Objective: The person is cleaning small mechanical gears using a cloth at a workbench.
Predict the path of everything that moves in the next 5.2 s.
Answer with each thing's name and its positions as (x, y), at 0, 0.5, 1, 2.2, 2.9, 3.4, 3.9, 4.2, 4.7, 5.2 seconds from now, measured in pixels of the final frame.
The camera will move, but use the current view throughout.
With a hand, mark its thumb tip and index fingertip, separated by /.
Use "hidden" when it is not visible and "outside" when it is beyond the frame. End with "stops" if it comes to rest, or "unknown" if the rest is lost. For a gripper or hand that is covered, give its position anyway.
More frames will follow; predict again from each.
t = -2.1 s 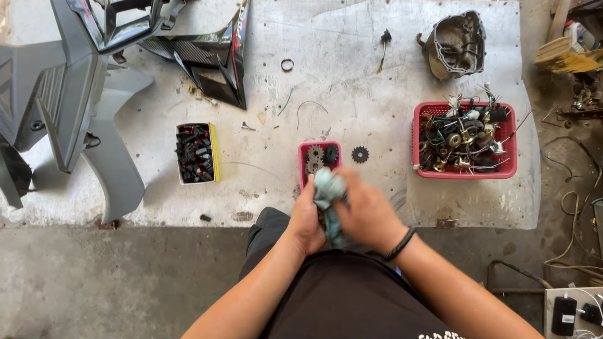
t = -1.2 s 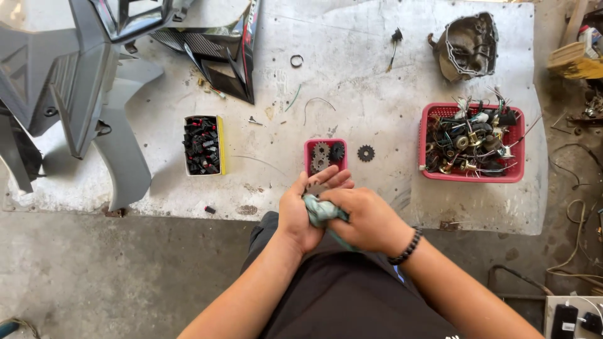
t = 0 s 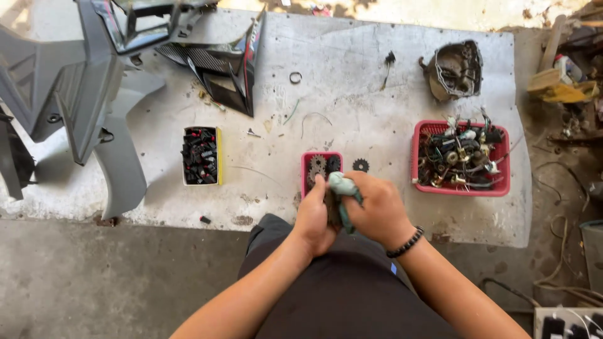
teal cloth: (343, 193) (337, 195) (337, 201) (342, 196) (338, 217) (335, 211) (360, 205) (341, 212) (338, 187) (351, 192)
gray metal gear: (331, 202) (322, 202) (320, 201) (330, 205) (324, 191) (323, 191) (343, 167) (335, 183) (327, 163) (327, 163)
black gear: (361, 166) (361, 166) (361, 166) (361, 166) (361, 166) (361, 166) (361, 166) (361, 166) (361, 166) (347, 175)
left hand: (314, 178)/(346, 176) (302, 174)/(339, 176) (302, 164)/(341, 167) (315, 176)/(345, 182) (302, 163)/(342, 161) (312, 162)/(350, 167) (335, 151)/(346, 150) (327, 173)/(336, 178) (334, 182)/(329, 178) (347, 196)/(343, 192)
right hand: (345, 192)/(337, 179) (341, 191)/(334, 186) (342, 199)/(343, 181) (341, 188)/(344, 177) (332, 216)/(332, 202) (323, 204)/(324, 192) (353, 172)/(352, 169) (341, 191)/(340, 194) (336, 184)/(340, 187) (346, 195)/(359, 183)

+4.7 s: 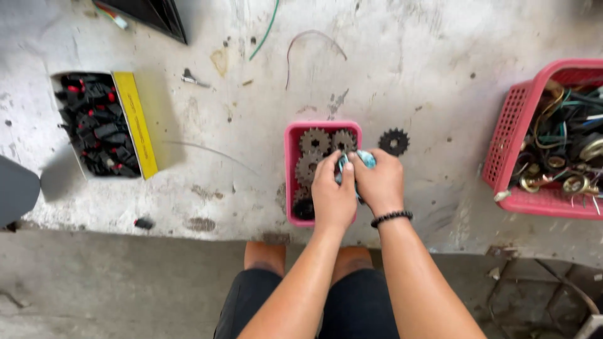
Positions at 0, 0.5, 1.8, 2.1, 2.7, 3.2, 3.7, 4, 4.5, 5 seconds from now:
teal cloth: (356, 162) (377, 162) outside hidden hidden outside outside hidden hidden outside
black gear: (394, 142) (377, 153) hidden hidden hidden hidden hidden hidden hidden hidden
left hand: (349, 167)/(341, 153) (371, 182)/(365, 167) (311, 323)/(341, 301) unknown
right hand: (352, 158)/(360, 159) (368, 167)/(392, 145) outside unknown

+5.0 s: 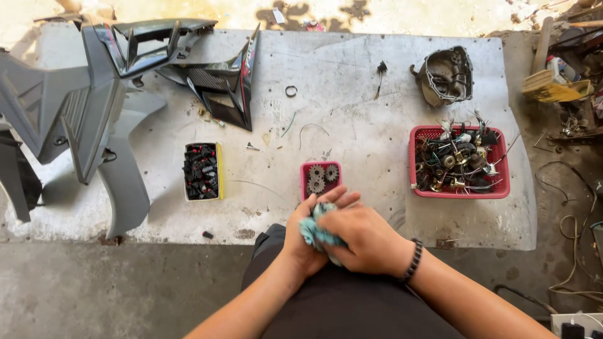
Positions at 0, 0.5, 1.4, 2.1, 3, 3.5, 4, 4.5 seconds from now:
teal cloth: (319, 228) (324, 208) (316, 207) (309, 222) (320, 224) (314, 208) (324, 185) (333, 201)
black gear: (323, 219) (327, 230) (319, 228) hidden hidden hidden (325, 211) (315, 197)
left hand: (311, 193)/(343, 185) (316, 202)/(335, 200) (306, 194)/(340, 188) (297, 190)/(330, 184) (306, 190)/(334, 184) (311, 183)/(345, 176) (319, 186)/(337, 180) (307, 174)/(321, 181)
right hand: (320, 241)/(318, 228) (329, 216)/(327, 199) (318, 217)/(321, 201) (314, 238)/(311, 225) (321, 241)/(321, 228) (312, 223)/(312, 212) (328, 197)/(335, 182) (331, 218)/(332, 193)

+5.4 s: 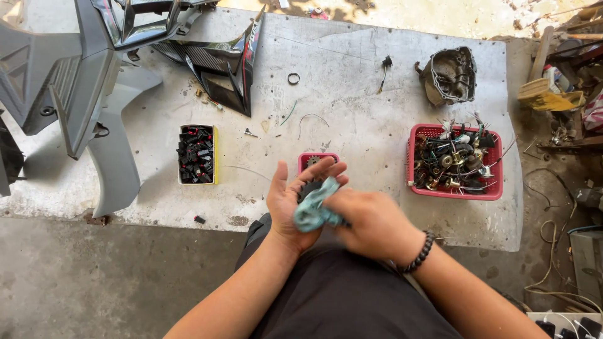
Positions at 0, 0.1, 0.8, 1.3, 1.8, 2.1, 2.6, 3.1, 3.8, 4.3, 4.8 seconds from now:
teal cloth: (316, 208) (322, 181) (321, 203) (357, 197) (348, 215) (342, 197) (337, 209) (333, 209) (319, 203) (313, 217) (307, 216)
black gear: (310, 192) (321, 208) (325, 189) (328, 176) (337, 211) (337, 203) (325, 203) stops
small pink plastic tray: (318, 169) (318, 169) (318, 169) (318, 169) (318, 169) (318, 169) (318, 169) (318, 169) (278, 162) (277, 157) (272, 154)
left hand: (276, 162)/(328, 159) (292, 166)/(333, 161) (285, 159)/(339, 161) (322, 140)/(335, 139) (336, 188)/(338, 187) (339, 189)/(335, 188) (334, 203)/(328, 195) (325, 201)/(321, 194) (307, 203)/(304, 193) (288, 197)/(277, 188) (279, 199)/(272, 196)
right hand: (329, 224)/(324, 207) (332, 198)/(334, 183) (321, 224)/(325, 212) (348, 185)/(349, 177) (345, 205)/(341, 206) (340, 195)/(339, 202) (332, 208)/(343, 207) (326, 210)/(330, 209) (311, 202)/(323, 202) (314, 204)/(323, 202) (310, 204)/(314, 203)

